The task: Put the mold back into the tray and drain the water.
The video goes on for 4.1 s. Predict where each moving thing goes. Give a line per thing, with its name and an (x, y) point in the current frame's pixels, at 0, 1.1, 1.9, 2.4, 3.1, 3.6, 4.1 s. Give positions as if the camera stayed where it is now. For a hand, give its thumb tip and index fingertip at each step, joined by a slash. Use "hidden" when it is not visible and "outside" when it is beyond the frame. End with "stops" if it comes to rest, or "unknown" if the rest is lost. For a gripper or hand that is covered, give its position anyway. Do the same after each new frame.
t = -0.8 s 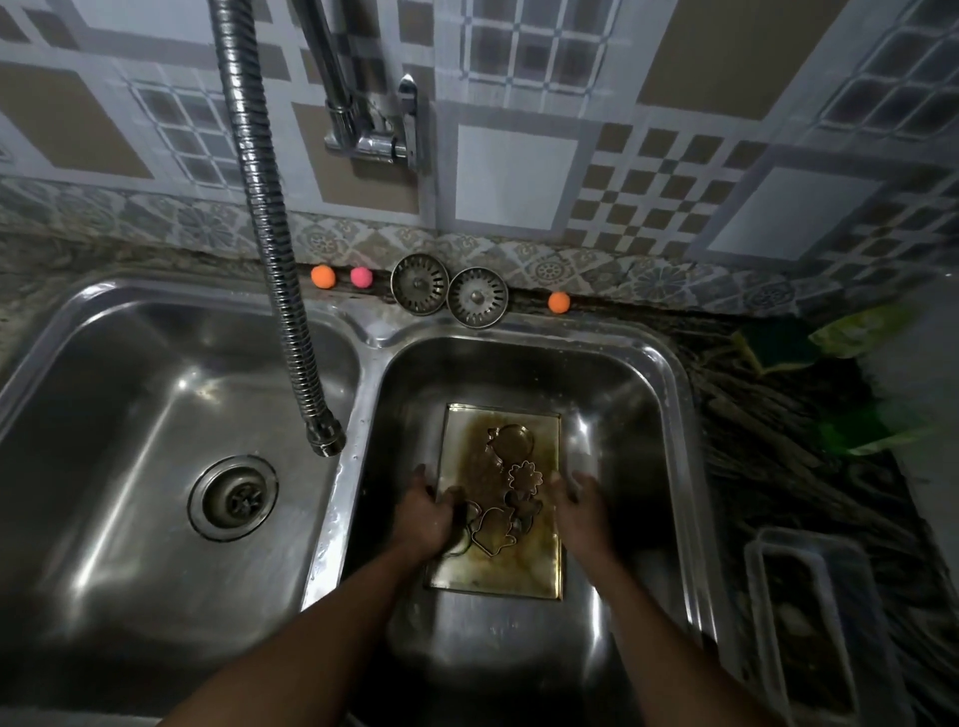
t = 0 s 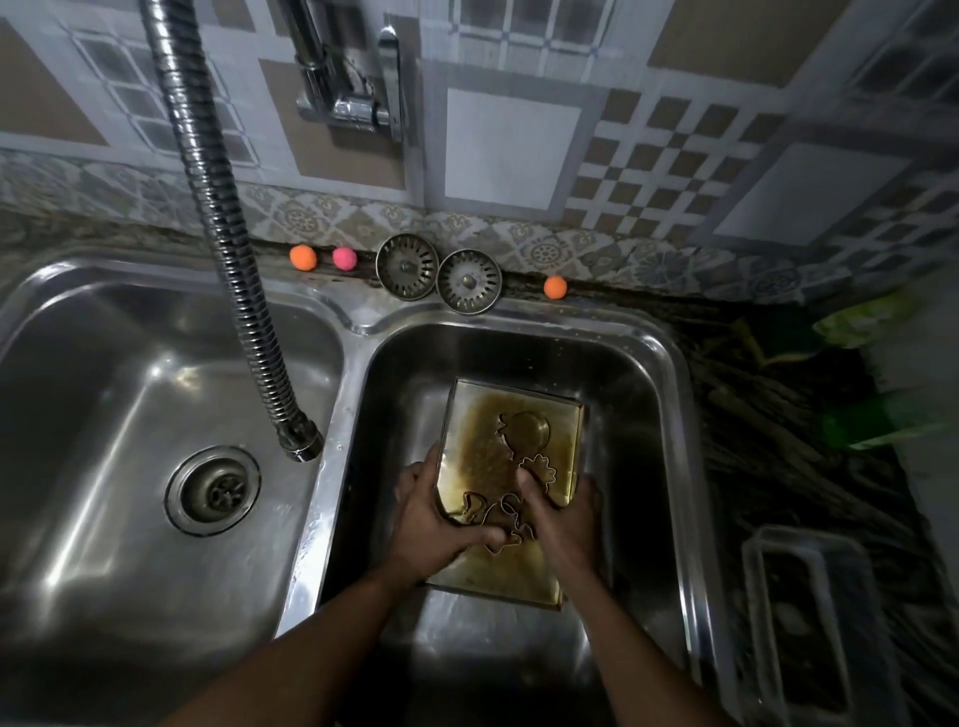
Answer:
stack of stained metal baking trays: (505, 492) (613, 331) hidden hidden hidden hidden hidden
bunch of metal cookie cutter molds: (509, 483) (629, 361) hidden hidden hidden hidden hidden
left hand: (507, 539)/(446, 438) (559, 432)/(400, 231) unknown
right hand: (514, 470)/(578, 461) (574, 420)/(684, 304) unknown

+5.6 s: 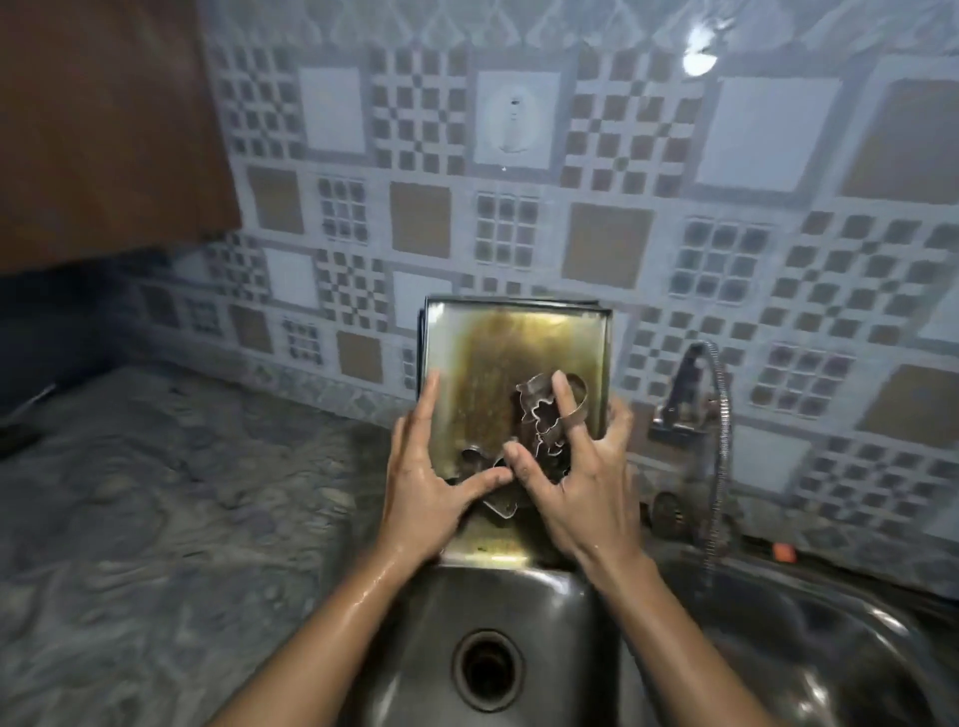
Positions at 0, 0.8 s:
stack of stained metal baking trays: (514, 427) (278, 534)
bunch of metal cookie cutter molds: (527, 442) (289, 531)
left hand: (512, 473)/(436, 370) (276, 531)/(269, 493)
right hand: (510, 448)/(561, 370) (281, 502)/(323, 508)

